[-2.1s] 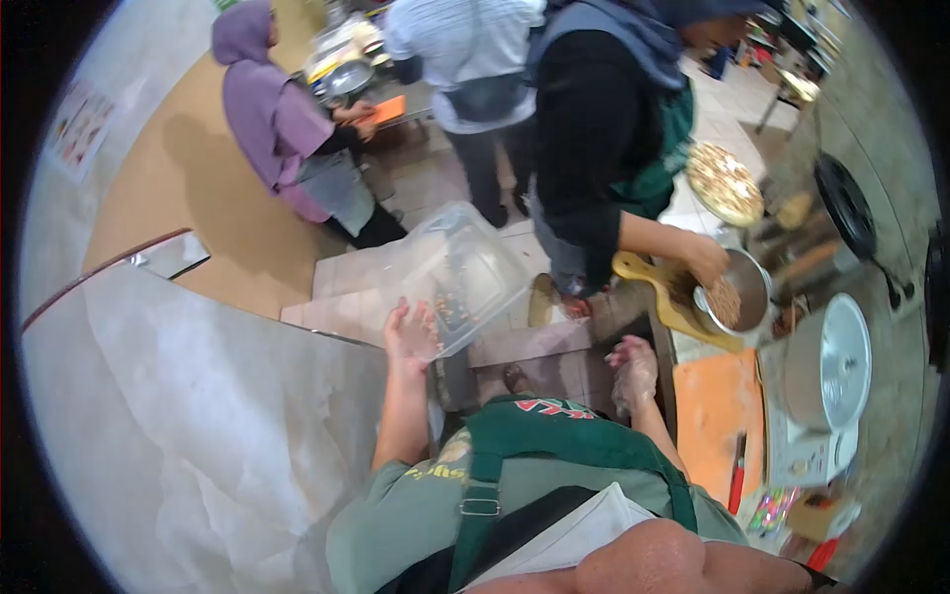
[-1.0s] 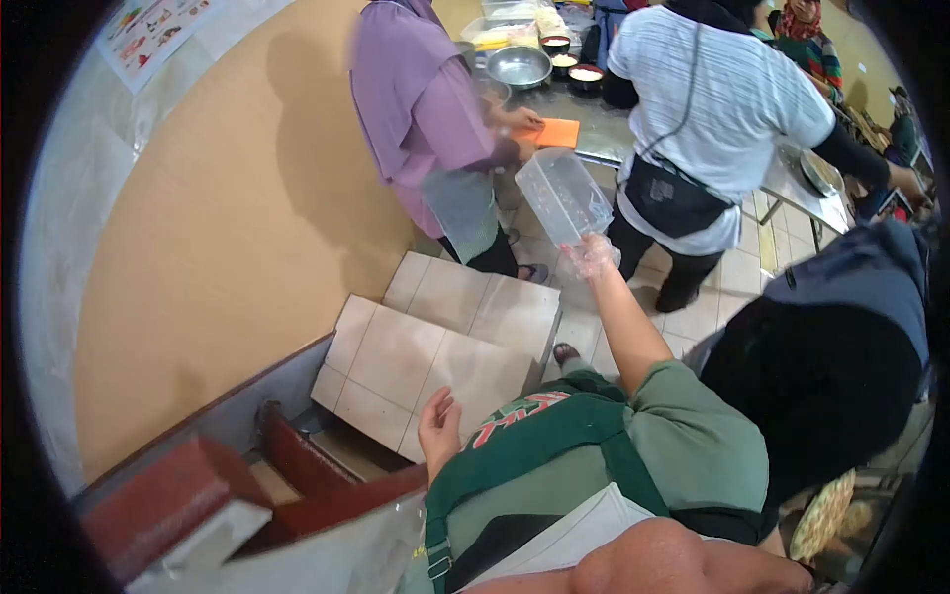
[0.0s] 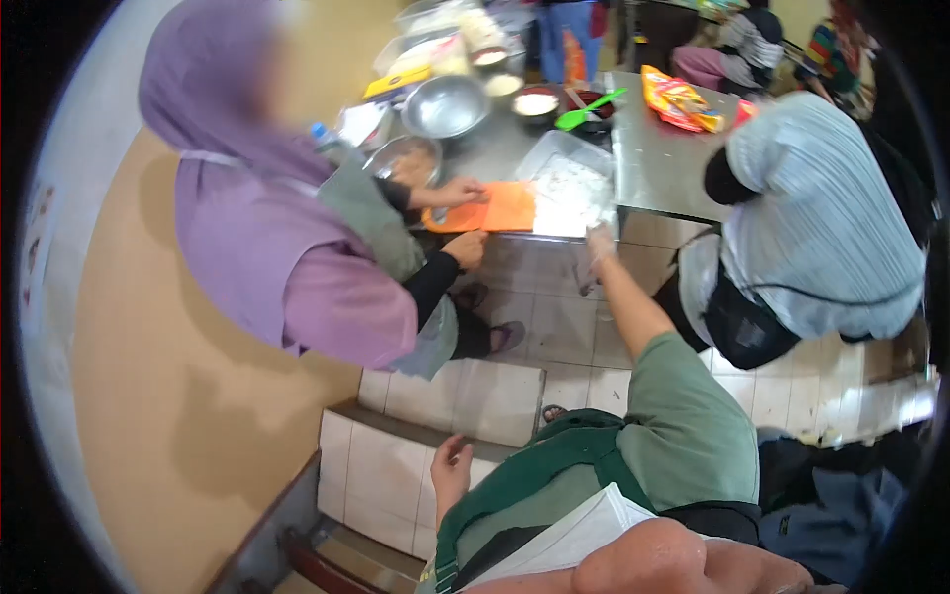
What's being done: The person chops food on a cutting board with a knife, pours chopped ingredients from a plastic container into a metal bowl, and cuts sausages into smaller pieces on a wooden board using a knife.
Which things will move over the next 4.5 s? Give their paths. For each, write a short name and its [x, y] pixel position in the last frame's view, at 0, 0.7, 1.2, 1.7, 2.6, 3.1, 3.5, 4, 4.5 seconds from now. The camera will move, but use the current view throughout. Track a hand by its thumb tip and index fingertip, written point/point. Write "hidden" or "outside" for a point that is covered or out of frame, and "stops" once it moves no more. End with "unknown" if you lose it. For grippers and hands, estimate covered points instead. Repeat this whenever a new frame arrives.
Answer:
left hand: [470, 447]/[461, 435] [584, 392]/[585, 374] [549, 382]/[550, 365] [540, 344]/[538, 323] [666, 223]/[661, 189] [565, 249]/[556, 244] [490, 240]/[499, 247] [478, 262]/[483, 267] [467, 243]/[468, 240]
right hand: [577, 236]/[585, 228] [661, 391]/[662, 386] [590, 322]/[581, 307] [569, 246]/[571, 234] [554, 212]/[544, 200] [483, 157]/[469, 136] [423, 150]/[404, 141] [421, 171]/[408, 167] [413, 169]/[406, 170]

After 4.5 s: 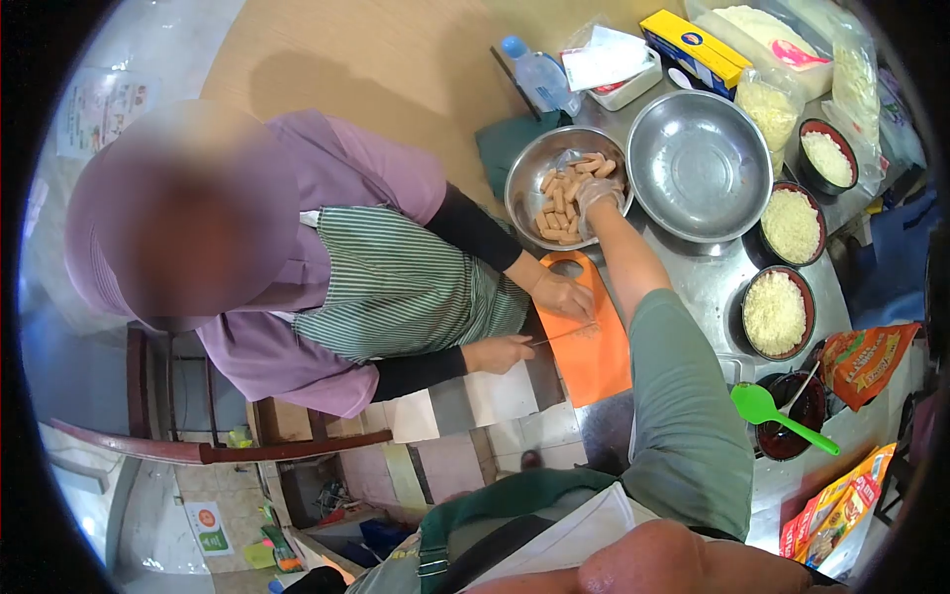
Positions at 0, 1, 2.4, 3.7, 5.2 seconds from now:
handful of sausages: [597, 184] [645, 235] [351, 496] [302, 476] [337, 579]
left hand: [523, 347]/[524, 348] [484, 508]/[482, 497] [359, 523]/[366, 518] [321, 519]/[324, 518] [394, 590]/[403, 590]
right hand: [588, 201]/[587, 189] [645, 212]/[631, 211] [338, 500]/[339, 497] [295, 482]/[296, 480] [333, 582]/[335, 585]

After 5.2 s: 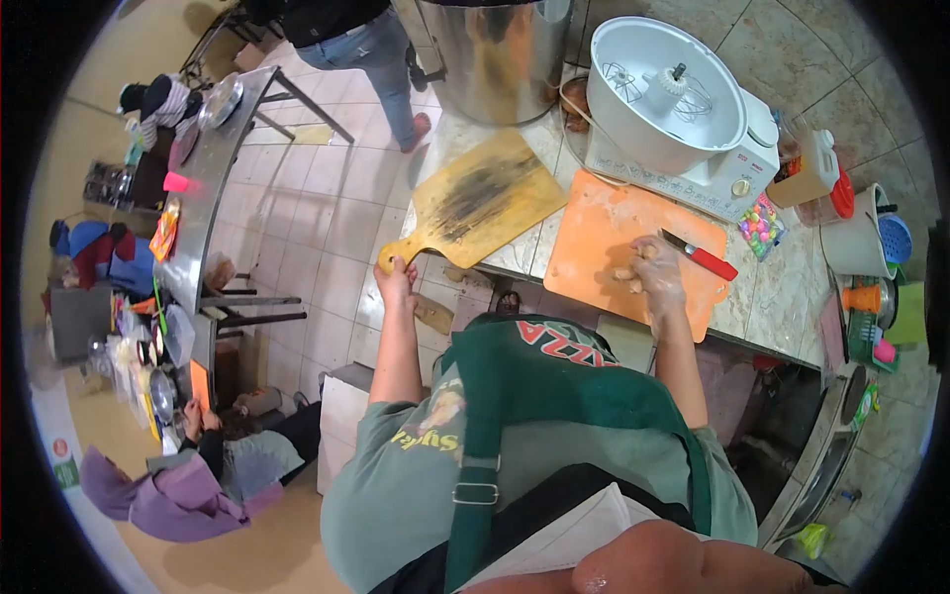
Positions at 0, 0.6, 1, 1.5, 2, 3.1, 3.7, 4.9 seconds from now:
handful of sausages: [635, 269] [617, 216] [631, 226] [626, 234] stops
red-handled knife: [699, 255] [699, 255] [699, 255] [698, 256] [691, 263] [549, 219] [536, 223] [527, 223]
single sausage: hidden hidden hidden [615, 271] [617, 260] [496, 187] stops
left hand: [399, 255]/[387, 255] [400, 242]/[389, 238] [447, 229]/[434, 208] [568, 277]/[572, 266] [623, 280]/[625, 267] [496, 186]/[494, 197] [497, 189]/[497, 200] [499, 197]/[495, 201]
right hand: [634, 264]/[635, 250] [605, 222]/[605, 212] [617, 233]/[622, 219] [682, 265]/[689, 241] [701, 276]/[703, 260] [543, 238]/[544, 207] [532, 243]/[528, 212] [535, 245]/[525, 213]

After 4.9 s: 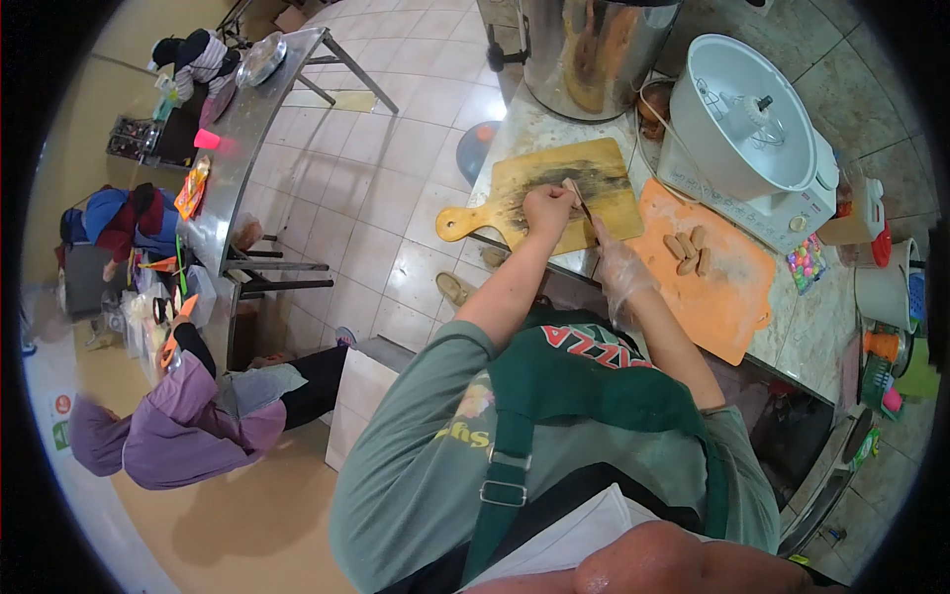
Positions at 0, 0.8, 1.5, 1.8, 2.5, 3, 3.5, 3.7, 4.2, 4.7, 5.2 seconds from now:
red-handled knife: [592, 224] [590, 222] [601, 230] [590, 221] [591, 230] [594, 246] [589, 223] [584, 221] [592, 244] [578, 219] [589, 236]
right hand: [603, 250]/[596, 216] [596, 236]/[591, 201] [608, 263]/[604, 231] [598, 250]/[592, 214] [604, 266]/[593, 229] [612, 282]/[600, 243] [590, 245]/[592, 209] [586, 242]/[586, 206] [598, 276]/[597, 242] [585, 248]/[579, 203] [602, 281]/[595, 240]

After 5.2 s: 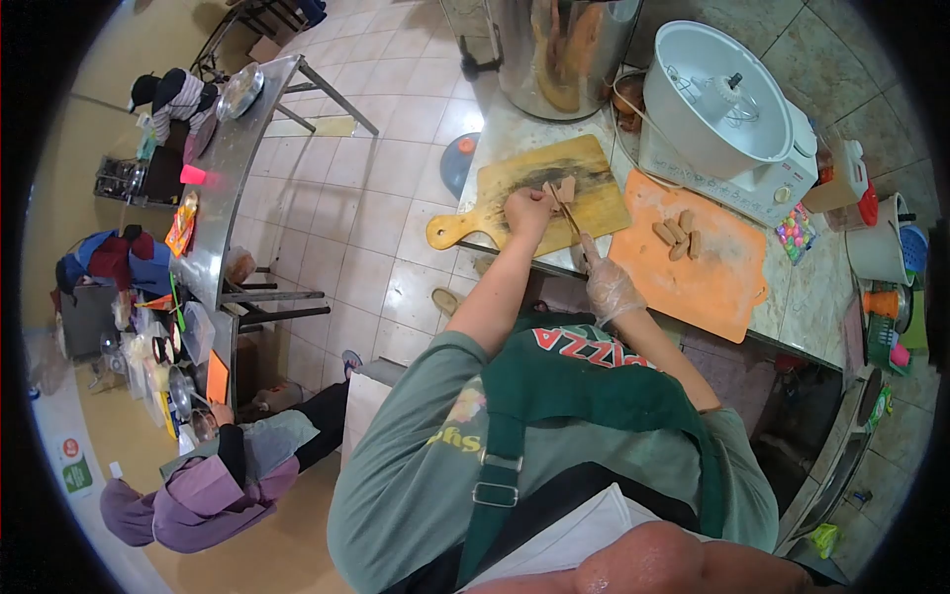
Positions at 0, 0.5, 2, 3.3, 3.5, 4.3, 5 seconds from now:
red-handled knife: [579, 232] [564, 215] [572, 229] [565, 223] [576, 245] stops
left hand: [549, 199]/[544, 201] [548, 200]/[543, 200] [556, 187]/[539, 176] [547, 200]/[543, 204] stops
right hand: [597, 275]/[585, 236] [575, 248]/[565, 207] [580, 261]/[576, 229] [578, 260]/[570, 219] [588, 287]/[583, 243] [593, 287]/[585, 245] [593, 281]/[582, 245]

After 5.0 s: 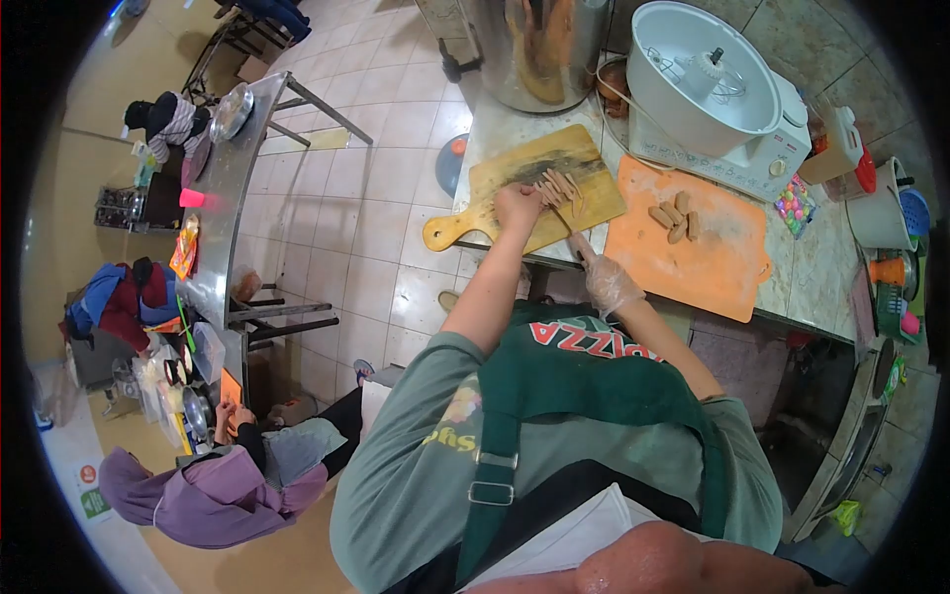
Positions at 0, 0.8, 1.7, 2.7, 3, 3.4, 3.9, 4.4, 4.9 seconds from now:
red-handled knife: [573, 235] [639, 224] [645, 213] [641, 218] [626, 219] [594, 201] [582, 209] [600, 207] [610, 212]
left hand: [538, 193]/[534, 196] [578, 184]/[544, 168] [565, 207]/[569, 183] [581, 211]/[578, 207] [559, 191]/[559, 178] stops
right hand: [593, 271]/[579, 235] [649, 253]/[645, 218] [659, 238]/[648, 207] [656, 242]/[644, 211] [642, 245]/[629, 217] [605, 229]/[597, 199] [593, 238]/[587, 204] [600, 224]/[595, 215] [605, 223]/[602, 224]

